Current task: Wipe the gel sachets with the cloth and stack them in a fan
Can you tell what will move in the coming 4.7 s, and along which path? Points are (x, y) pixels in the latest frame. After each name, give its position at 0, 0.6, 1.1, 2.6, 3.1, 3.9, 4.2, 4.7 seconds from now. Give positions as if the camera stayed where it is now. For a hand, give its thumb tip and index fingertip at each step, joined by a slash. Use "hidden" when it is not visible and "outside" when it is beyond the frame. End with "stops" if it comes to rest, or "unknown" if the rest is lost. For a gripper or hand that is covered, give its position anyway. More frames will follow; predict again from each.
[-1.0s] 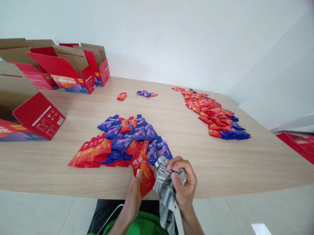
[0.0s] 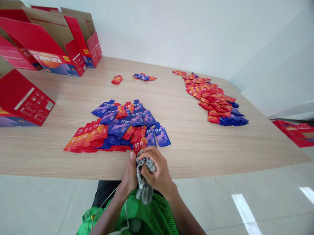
grey striped cloth: (145, 178) (146, 172) (146, 168) (150, 166) (152, 163) (149, 177) (158, 178) (161, 182)
red gel sachet: (140, 150) (140, 150) (138, 150) (141, 146) (145, 154) (143, 148) (147, 157) (143, 152)
left hand: (134, 150)/(144, 153) (137, 151)/(146, 147) (136, 151)/(143, 145) (138, 148)/(145, 152) (143, 154)/(153, 155) (137, 150)/(150, 148) (149, 160)/(148, 146) (136, 153)/(131, 140)
right hand: (144, 163)/(138, 160) (146, 158)/(141, 155) (147, 155)/(141, 153) (151, 160)/(143, 157) (154, 152)/(148, 148) (150, 168)/(141, 167) (155, 159)/(149, 164) (148, 158)/(144, 164)

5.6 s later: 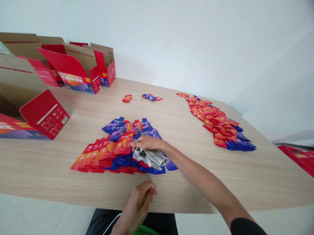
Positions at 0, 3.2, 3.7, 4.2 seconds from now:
grey striped cloth: (151, 158) (176, 200) (166, 204) (162, 209)
red gel sachet: (124, 144) (124, 134) stops
red gel sachet: (127, 99) (150, 182) (150, 179) (149, 176)
left hand: (152, 186)/(155, 199) (149, 182)/(159, 180) unknown
right hand: (127, 147)/(137, 152) (186, 181)/(182, 181) (167, 193)/(166, 195) (165, 199)/(162, 201)

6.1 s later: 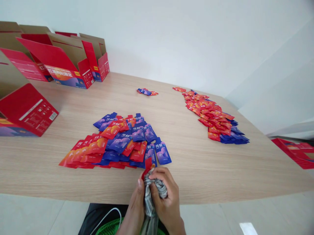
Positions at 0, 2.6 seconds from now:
grey striped cloth: (152, 198) (141, 156)
red gel sachet: (146, 171) (115, 140)
left hand: (138, 176)/(150, 176) (117, 186)/(131, 180)
right hand: (153, 182)/(149, 181) (115, 146)/(128, 150)

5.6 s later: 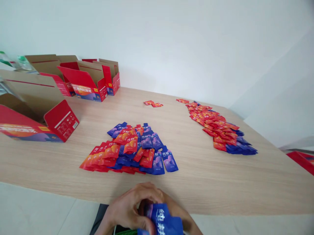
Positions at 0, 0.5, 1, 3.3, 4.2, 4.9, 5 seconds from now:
grey striped cloth: hidden (176, 197) (151, 202) (156, 205) (150, 216) (155, 205) (153, 219)
blue gel sachet: (164, 221) (138, 188) hidden (150, 181) (142, 187) (143, 193) (140, 190)
left hand: (155, 234)/(163, 210) (131, 177)/(136, 178) unknown

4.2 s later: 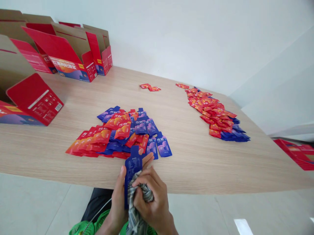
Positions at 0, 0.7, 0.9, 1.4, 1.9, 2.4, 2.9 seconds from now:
grey striped cloth: (138, 202) (145, 192) (142, 205) (145, 211) (154, 215) (197, 182) (190, 158)
blue gel sachet: (132, 173) (133, 180) (131, 176) (130, 175) (136, 168) (167, 152) (162, 145)
left hand: (126, 162)/(142, 158) (131, 165)/(142, 168) (126, 162)/(142, 161) (124, 162)/(141, 158) (137, 164)/(125, 149) (144, 176)/(143, 157) (147, 177)/(151, 168)
right hand: (138, 188)/(132, 190) (145, 164)/(139, 165) (138, 180)/(132, 184) (138, 186)/(135, 193) (146, 188)/(146, 196) (178, 157)/(181, 167) (169, 143)/(176, 151)

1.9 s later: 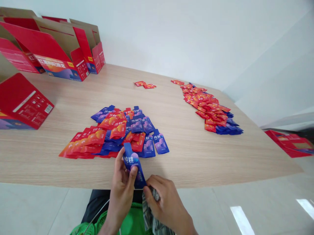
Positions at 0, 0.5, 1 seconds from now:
grey striped cloth: (153, 212) (194, 177) (186, 153)
blue gel sachet: (133, 167) (164, 149) (159, 143)
left hand: (134, 163)/(122, 149) (141, 175)/(140, 155) (144, 175)/(149, 166)
right hand: (144, 186)/(145, 194) (175, 154)/(179, 163) (166, 140)/(173, 147)

